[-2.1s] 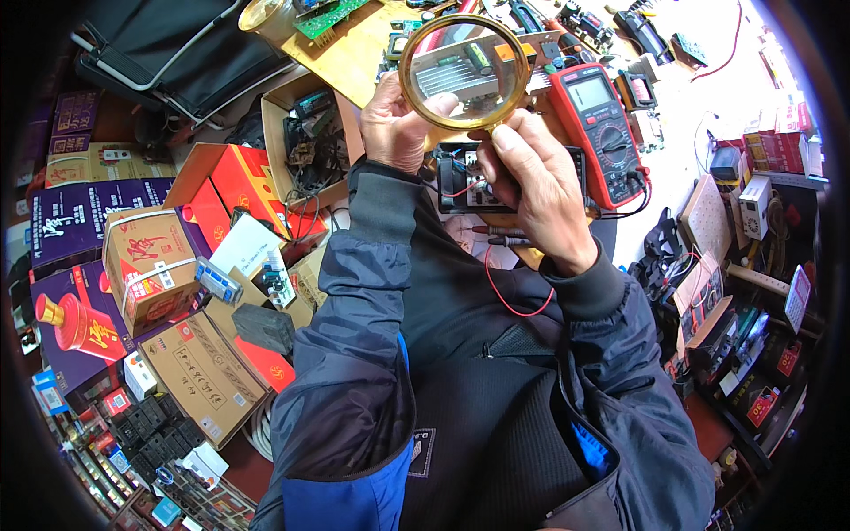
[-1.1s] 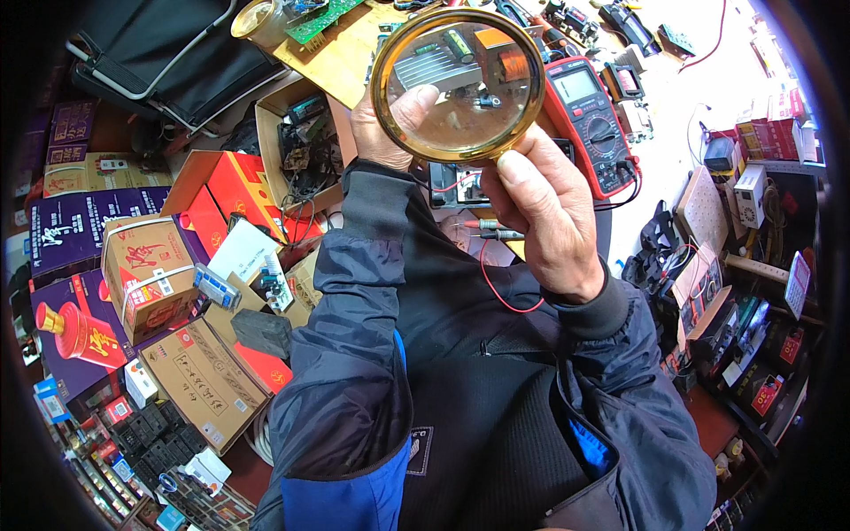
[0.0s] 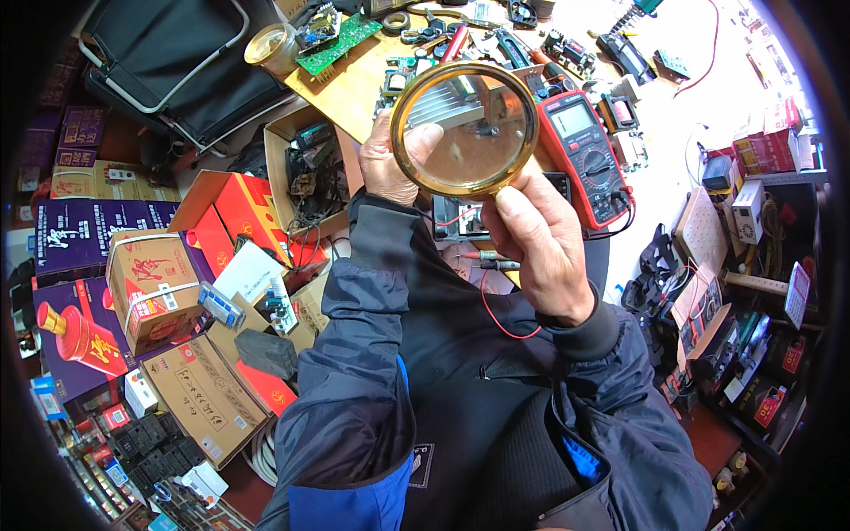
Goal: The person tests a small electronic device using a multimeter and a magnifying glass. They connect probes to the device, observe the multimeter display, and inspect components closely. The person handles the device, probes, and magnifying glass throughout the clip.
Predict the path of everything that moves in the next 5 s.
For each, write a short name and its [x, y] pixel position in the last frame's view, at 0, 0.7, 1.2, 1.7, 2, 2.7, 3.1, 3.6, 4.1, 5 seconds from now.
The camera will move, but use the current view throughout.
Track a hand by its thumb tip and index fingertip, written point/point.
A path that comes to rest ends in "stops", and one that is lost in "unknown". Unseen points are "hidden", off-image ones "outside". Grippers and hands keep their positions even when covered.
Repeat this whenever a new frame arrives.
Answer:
gold-rimmed magnifying glass: [465, 129] [462, 122] [458, 114] [450, 120] [451, 122] [458, 135] [464, 136] [468, 135] [466, 137] [498, 117]
left hand: [446, 135]/[425, 96] [443, 135]/[420, 95] [438, 127]/[426, 99] [435, 123]/[427, 99] [435, 122]/[427, 95] [433, 115]/[428, 90] stops
right hand: [506, 192]/[479, 188] [498, 182]/[478, 187] [491, 169]/[474, 175] [481, 171]/[476, 189] [484, 174]/[472, 185] [496, 193]/[474, 196] [501, 198]/[474, 191] [507, 201]/[480, 192] [506, 203]/[477, 194] [530, 177]/[499, 171]

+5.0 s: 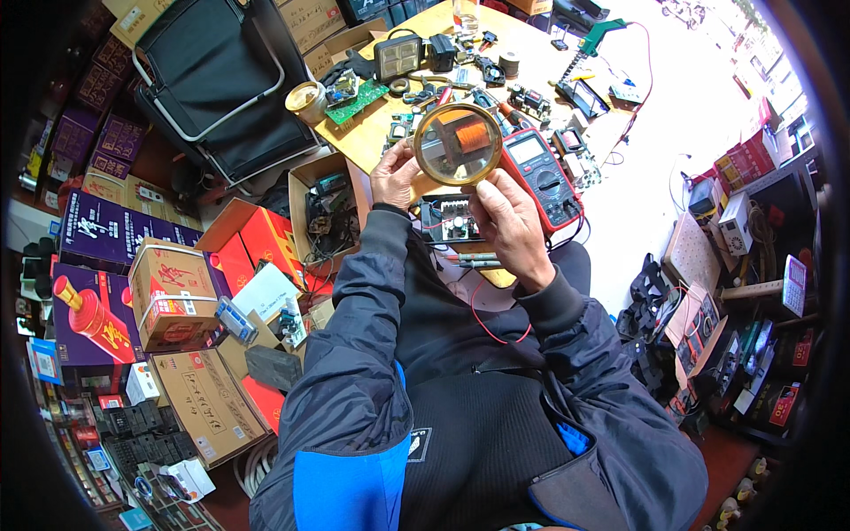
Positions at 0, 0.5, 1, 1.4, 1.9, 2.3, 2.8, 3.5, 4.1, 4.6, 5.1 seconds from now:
gold-rimmed magnifying glass: [458, 145] [425, 201] [476, 156] [488, 151] [485, 158] [458, 153] [451, 88] [475, 87] stops
long circuit board with orange transformer: [461, 137] [454, 138] [433, 131] [382, 77] [414, 93] stops
small green circuit board with transformers: [401, 127] [401, 127] [401, 127] [401, 127] [401, 127] [401, 127] [401, 127] [401, 127] [393, 137] [379, 154] [377, 153]
left hand: [423, 156]/[419, 140] [422, 154]/[417, 142] [393, 148]/[394, 135] [348, 93]/[350, 99] [377, 95]/[382, 104] [381, 180]/[393, 181] [383, 220]/[394, 219] [373, 238]/[383, 236] [405, 157]/[387, 150] [369, 166]/[354, 161] [355, 170]/[356, 172]
right hand: [482, 182]/[463, 182] [445, 237]/[440, 228] [488, 199]/[478, 190] [497, 195]/[489, 188] [494, 202]/[488, 195] [475, 194]/[472, 192] [462, 112]/[467, 125] [468, 113]/[479, 119] [474, 223]/[471, 213] [503, 255]/[498, 252] [485, 291]/[485, 287]

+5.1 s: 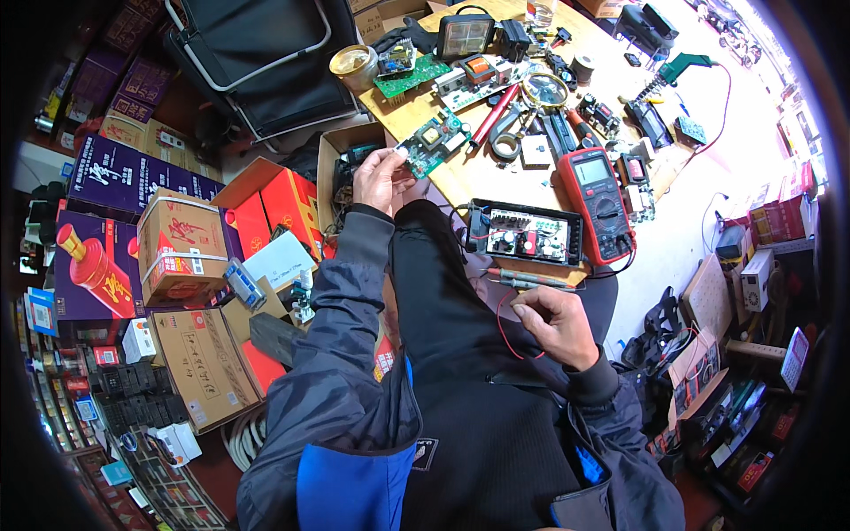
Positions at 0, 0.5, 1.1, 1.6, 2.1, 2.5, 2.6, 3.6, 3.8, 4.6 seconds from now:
small green circuit board with transformers: [434, 143] [431, 143] [434, 142] [435, 145] [435, 145] [429, 147] [425, 148] [425, 160] [425, 162] [440, 168]
left hand: [398, 151]/[399, 152] [395, 144]/[396, 146] [392, 139]/[399, 147] [392, 145]/[400, 153] [394, 145]/[401, 151] [413, 160]/[401, 139] [408, 162]/[396, 137] [402, 174]/[392, 147] stops

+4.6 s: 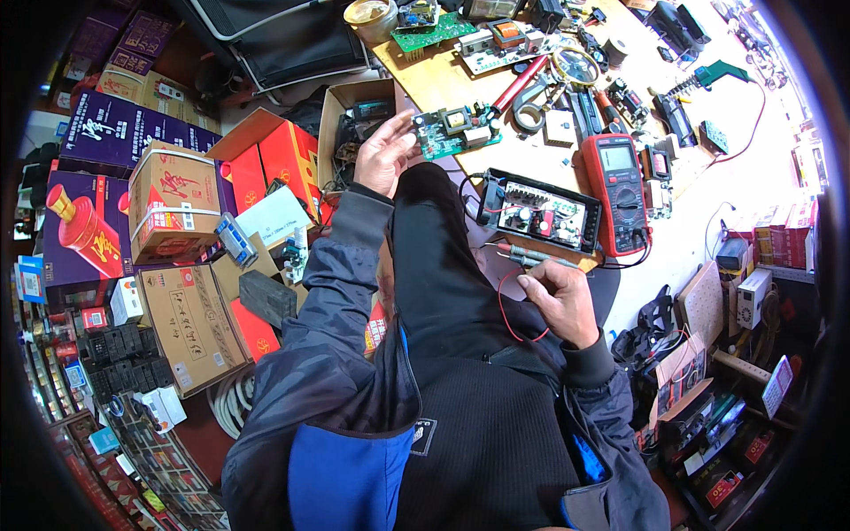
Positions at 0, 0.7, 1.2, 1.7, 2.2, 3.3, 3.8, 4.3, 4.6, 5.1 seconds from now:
small green circuit board with transformers: [456, 131] [459, 130] [459, 132] [456, 135] [448, 137] [443, 96] [438, 84] stops
left hand: [407, 132]/[413, 112] [424, 139]/[421, 112] [430, 143]/[422, 112] [427, 148]/[420, 116] [415, 153]/[409, 118] [413, 104]/[405, 80] [426, 112]/[423, 91] [488, 205]/[487, 142] [499, 236]/[509, 162] [491, 234]/[504, 164]
right hand: [524, 280]/[528, 286] [524, 281]/[529, 285] [523, 281]/[529, 286] [523, 281]/[531, 287] [524, 281]/[529, 286] [522, 281]/[529, 286] [519, 282]/[525, 286] [516, 283]/[523, 285] [529, 295]/[534, 297] [552, 282]/[561, 262]

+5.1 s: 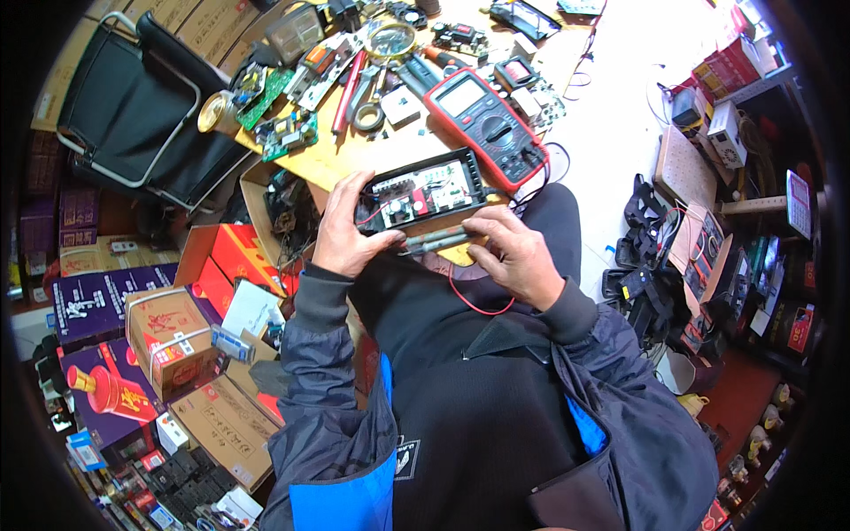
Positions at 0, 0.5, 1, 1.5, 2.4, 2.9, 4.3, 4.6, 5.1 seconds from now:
pair of multimeter probes: [441, 240] [455, 243] [474, 243] [465, 209] [434, 233] [364, 216] [363, 145] [429, 157] [439, 171]
left hand: [397, 236]/[370, 171] [391, 234]/[370, 172] [383, 229]/[364, 169] [391, 223]/[348, 161] [433, 233]/[445, 227] [349, 211]/[373, 203] [353, 148]/[367, 137] [412, 162]/[429, 148] [409, 200]/[407, 161]
right hand: [475, 247]/[471, 225] [482, 251]/[482, 235] [512, 262]/[506, 244] [496, 233]/[486, 215] [463, 268]/[467, 252] [498, 258]/[501, 248] [589, 128]/[603, 96] [484, 186]/[472, 129] [496, 168]/[489, 147]

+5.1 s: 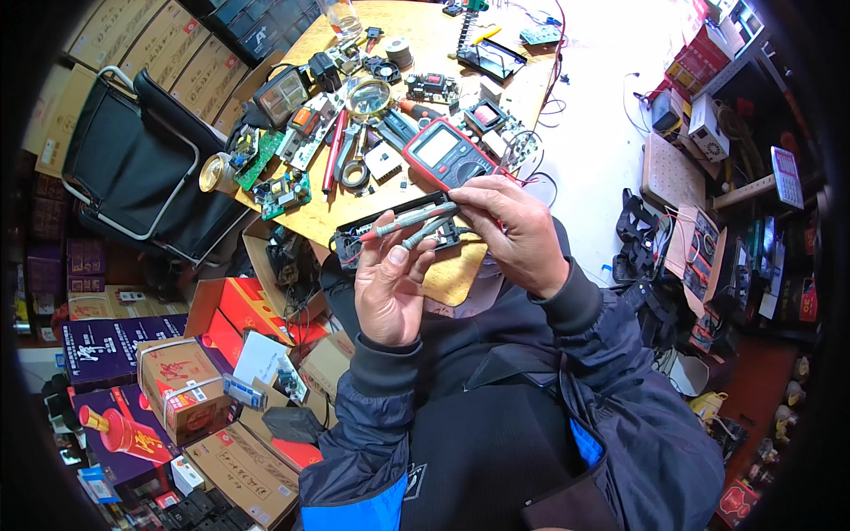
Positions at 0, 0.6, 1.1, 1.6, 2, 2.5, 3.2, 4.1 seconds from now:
pair of multimeter probes: [418, 222] [450, 248] [516, 277] [526, 276] [515, 275] [501, 264] [490, 267] [488, 274]
left hand: [394, 251]/[389, 215] [422, 259]/[428, 240] [469, 290]/[482, 268] [322, 282]/[317, 272] [351, 252]/[367, 258] [363, 240]/[373, 253] [363, 234]/[373, 249] [340, 255]/[331, 236]
right hand: [470, 212]/[460, 195] [541, 262]/[538, 246] [532, 245]/[500, 264] [518, 247]/[491, 246] [513, 235]/[496, 214] [503, 221]/[491, 244] [496, 218]/[483, 244] [493, 236]/[478, 263]

